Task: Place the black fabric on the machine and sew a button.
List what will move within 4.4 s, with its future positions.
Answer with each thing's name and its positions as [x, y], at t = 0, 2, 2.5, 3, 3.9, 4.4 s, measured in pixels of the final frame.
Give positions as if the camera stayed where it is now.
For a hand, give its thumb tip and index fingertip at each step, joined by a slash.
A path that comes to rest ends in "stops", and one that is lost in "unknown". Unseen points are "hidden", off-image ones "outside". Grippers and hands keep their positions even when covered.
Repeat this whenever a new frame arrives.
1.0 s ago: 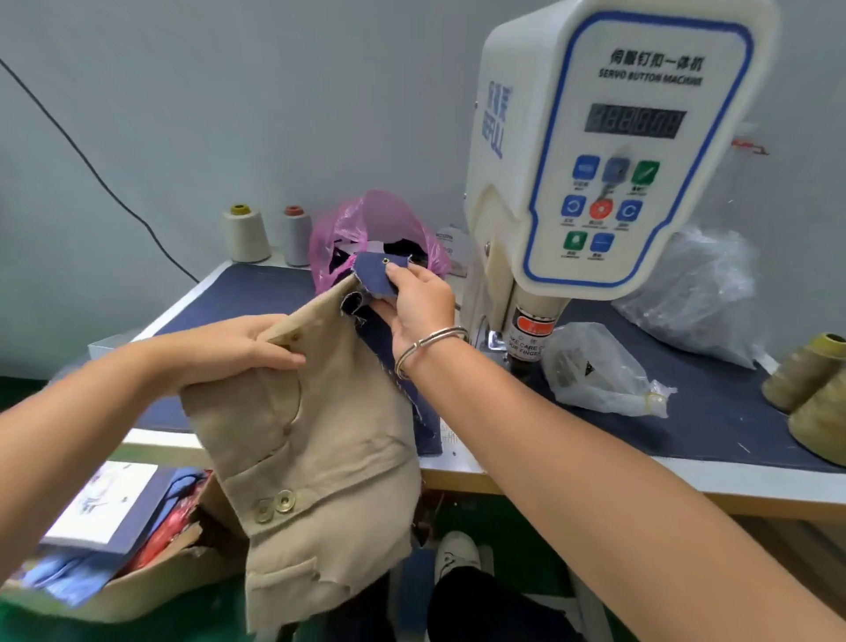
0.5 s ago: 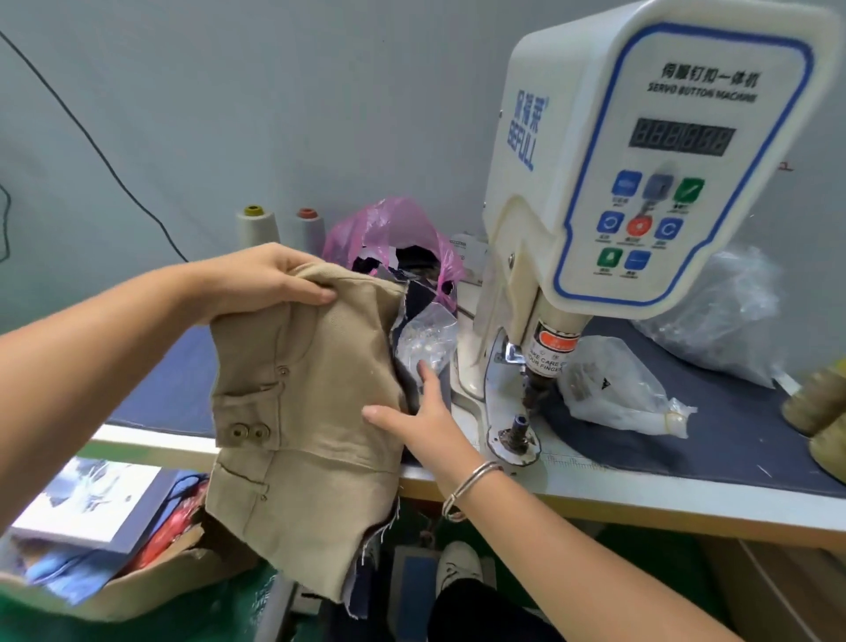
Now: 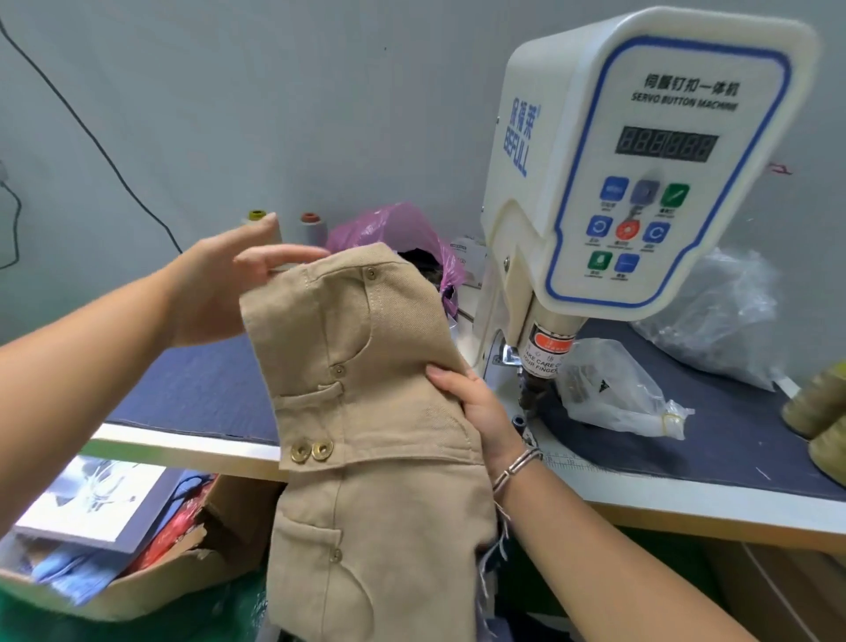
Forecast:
khaki shorts with navy patches: [377, 443] [238, 371] [74, 437] [43, 455] [220, 336] [239, 385]
left hand: [286, 230]/[336, 268] [244, 404]/[249, 417] [237, 272]/[250, 306] [175, 312]/[229, 301] [283, 348]/[270, 328] unknown
right hand: [424, 375]/[412, 348] [325, 170]/[314, 171] [227, 313]/[223, 284] [308, 422]/[314, 343] [282, 462]/[286, 390] unknown

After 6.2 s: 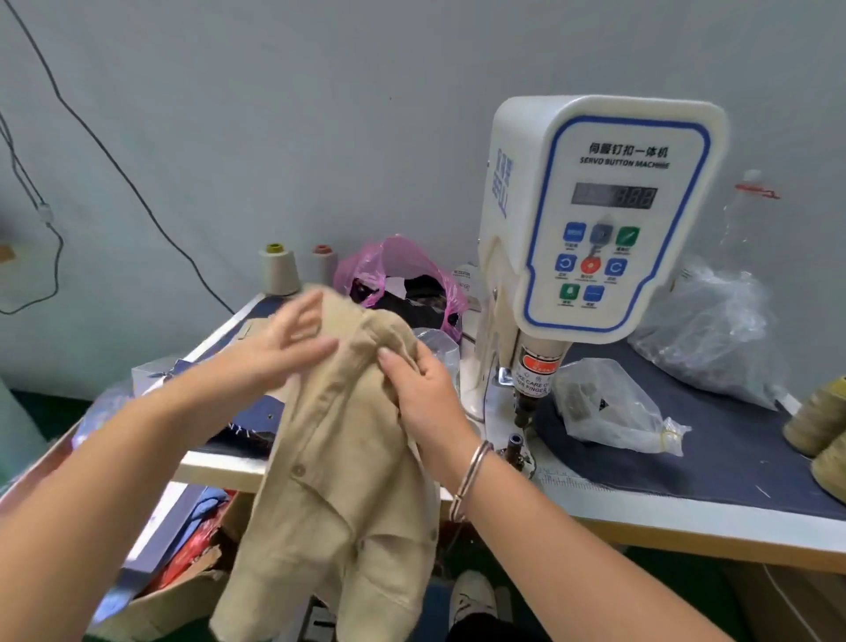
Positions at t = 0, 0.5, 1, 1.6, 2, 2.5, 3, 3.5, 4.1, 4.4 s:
khaki shorts with brass buttons: [346, 470] [267, 440] [259, 422] [257, 428] [257, 431] stops
small metal button part: hidden hidden hidden hidden [456, 438] [520, 435] [516, 435] stops
left hand: [351, 339]/[336, 285] [219, 319]/[221, 293] [329, 398]/[309, 366] [328, 395]/[303, 366] [328, 394]/[306, 369] [326, 396]/[306, 376] [325, 396]/[306, 381] [324, 397]/[302, 372] [448, 431]/[451, 399] [436, 446]/[443, 424]
right hand: [370, 353]/[361, 340] [382, 388]/[377, 379] [408, 365]/[402, 363] [396, 368]/[394, 366] [449, 442]/[450, 445] [520, 437]/[519, 435] [516, 434]/[521, 435] [619, 394]/[610, 395] [594, 411]/[592, 415] [588, 412]/[585, 419]

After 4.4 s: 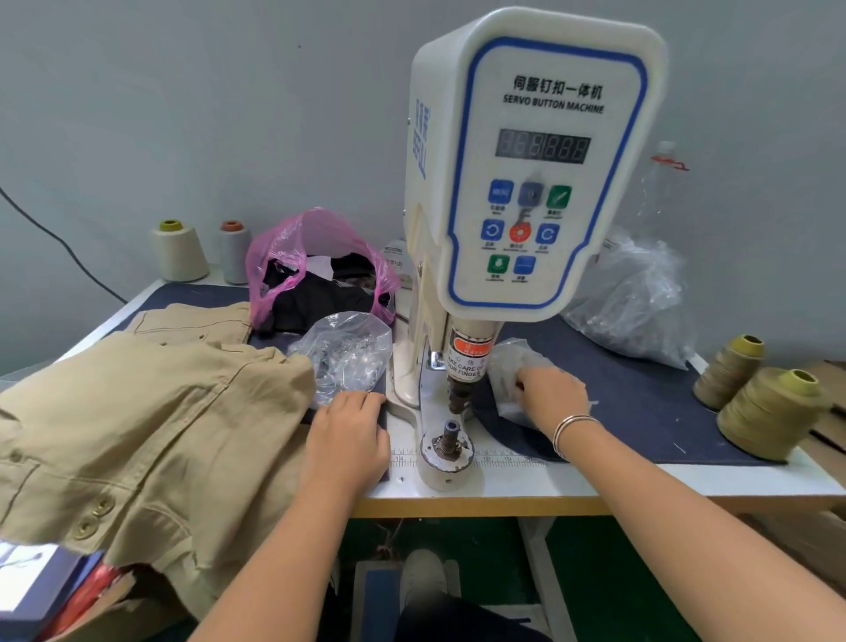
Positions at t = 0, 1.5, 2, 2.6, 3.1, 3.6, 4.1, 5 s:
small metal button cap: hidden hidden hidden hidden hidden hidden [497, 402] [454, 411]
right hand: [524, 387]/[521, 394] [527, 389]/[530, 394] [526, 391]/[523, 392] [527, 391]/[524, 394] [529, 389]/[531, 392] [529, 384]/[532, 389] [497, 412]/[491, 409] [461, 410]/[443, 416]

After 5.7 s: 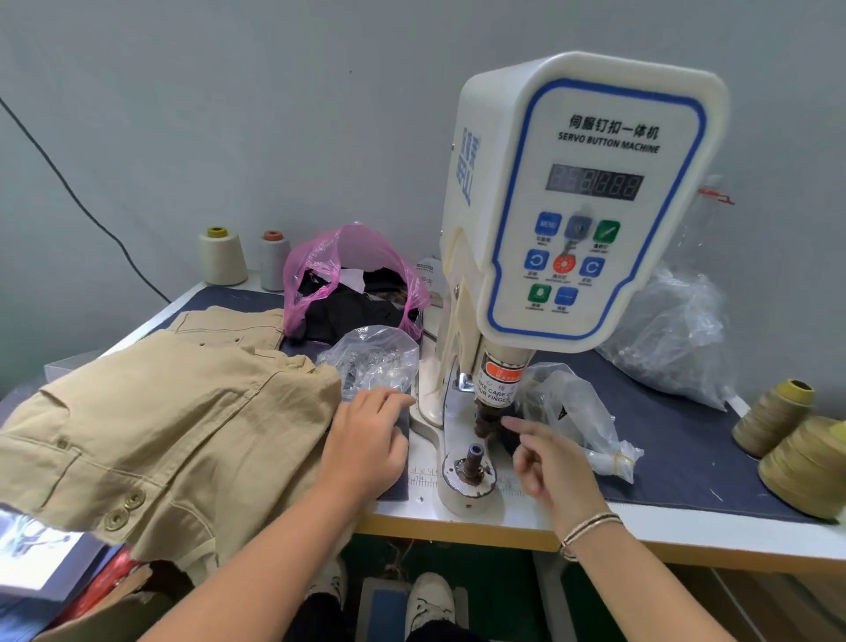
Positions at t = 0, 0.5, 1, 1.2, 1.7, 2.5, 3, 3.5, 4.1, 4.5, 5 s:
khaki shorts with brass buttons: [178, 443] [178, 443] [178, 443] [178, 443] [178, 443] [178, 443] [178, 443] [196, 453] [191, 463] stops
black fabric piece: hidden [360, 311] [349, 314] [349, 313] [341, 275] [395, 431] [376, 488] [402, 470] [312, 457] [319, 462] [319, 471]
left hand: [394, 432]/[409, 407] [352, 316]/[359, 298] [352, 330]/[324, 319] [353, 325]/[318, 325] [335, 271]/[351, 265] [375, 465]/[382, 459] [353, 451]/[362, 462] [300, 406]/[285, 379] [253, 395]/[285, 372] [328, 441]/[322, 434] [319, 447]/[303, 440]
right hand: [527, 442]/[502, 425] [510, 451]/[490, 448] [509, 453]/[489, 441] [504, 456]/[484, 453] [512, 451]/[492, 448] [412, 408]/[399, 408] [369, 461]/[352, 437] [394, 456]/[377, 453] [323, 457]/[321, 470] [321, 454]/[349, 479] [347, 476]/[360, 496]

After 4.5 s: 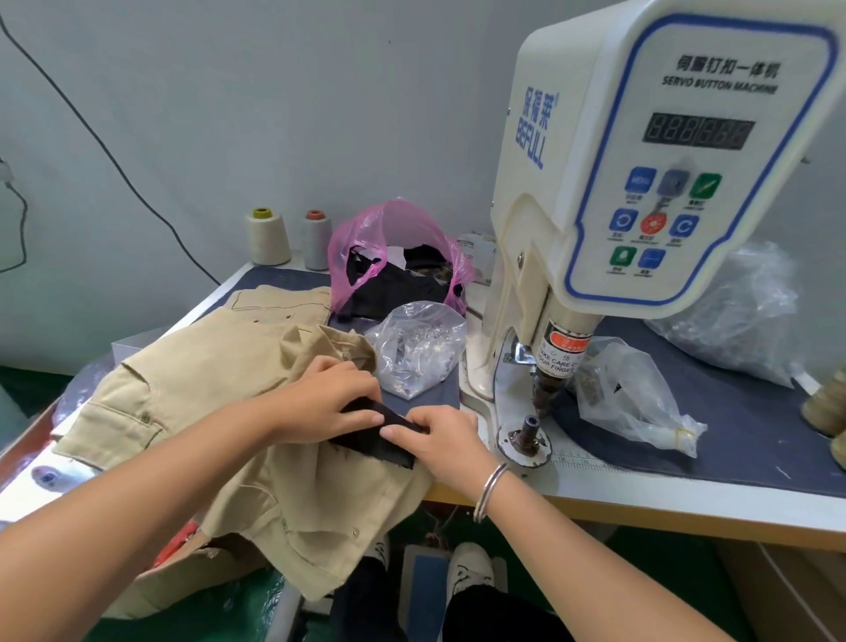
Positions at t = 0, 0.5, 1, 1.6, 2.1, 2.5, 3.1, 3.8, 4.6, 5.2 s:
khaki shorts with brass buttons: [258, 430] [258, 432] [261, 434] [363, 465] [373, 463] [376, 465] [374, 464] [393, 473] [381, 488] [370, 474]
black fabric piece: [377, 432] [377, 440] [386, 438] [512, 439] [521, 425] [530, 427] [528, 428] [560, 454] [541, 464] [508, 469]
left hand: [384, 412]/[378, 405] [375, 417]/[361, 410] [384, 416]/[377, 400] [482, 413]/[470, 421] [497, 411]/[489, 418] [501, 410]/[488, 414] [498, 412]/[484, 413] [449, 418]/[470, 416] [412, 402]/[414, 408] [414, 392]/[397, 407]
right hand: [379, 424]/[407, 448] [405, 445]/[417, 464] [421, 444]/[431, 471] [557, 430]/[547, 449] [563, 414]/[545, 421] [571, 415]/[556, 419] [571, 412]/[556, 416] [610, 441]/[602, 450] [401, 397]/[389, 382] [402, 288]/[407, 272]

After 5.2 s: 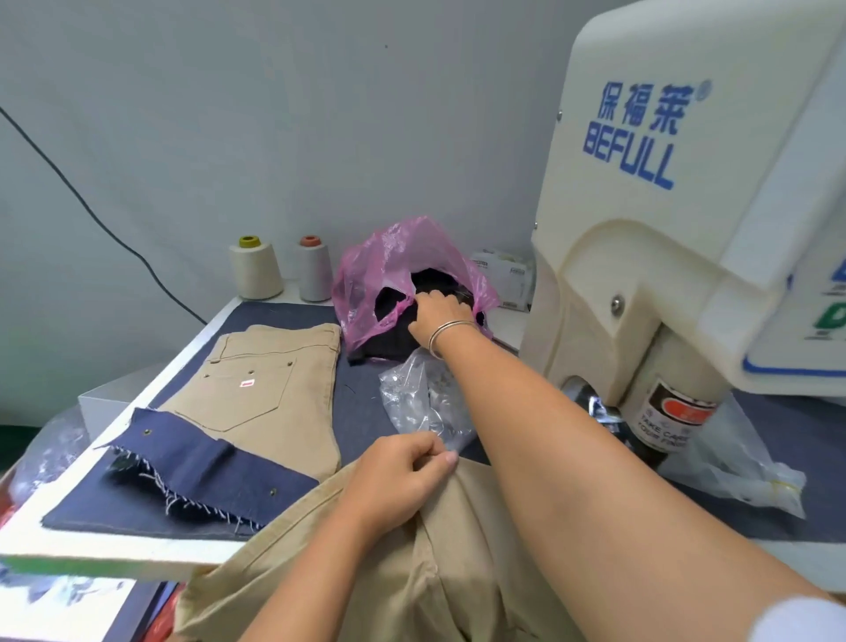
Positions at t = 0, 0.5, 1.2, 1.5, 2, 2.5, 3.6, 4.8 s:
khaki shorts with brass buttons: [403, 556] [406, 558] [416, 563] [431, 581] [435, 596] [426, 592] [416, 596] [417, 596]
black fabric piece: [583, 550] [549, 557] [550, 566] [637, 540] [660, 540] [627, 542] [549, 567] [547, 569]
black fabric piece: hidden [425, 296] [401, 250] [438, 446] [480, 493] [445, 558] [467, 502] [468, 503]
left hand: [452, 453]/[436, 477] [453, 453]/[434, 474] [451, 451]/[431, 476] [446, 463]/[456, 462] [447, 455]/[442, 471] [412, 407]/[455, 464] [440, 462]/[441, 471] [446, 463]/[438, 471]
right hand: [418, 320]/[421, 301] [422, 312]/[426, 305] [432, 251]/[426, 248] [445, 425]/[435, 420] [531, 497]/[514, 477] [488, 565]/[424, 552] [445, 393]/[432, 387] [432, 400]/[418, 396]

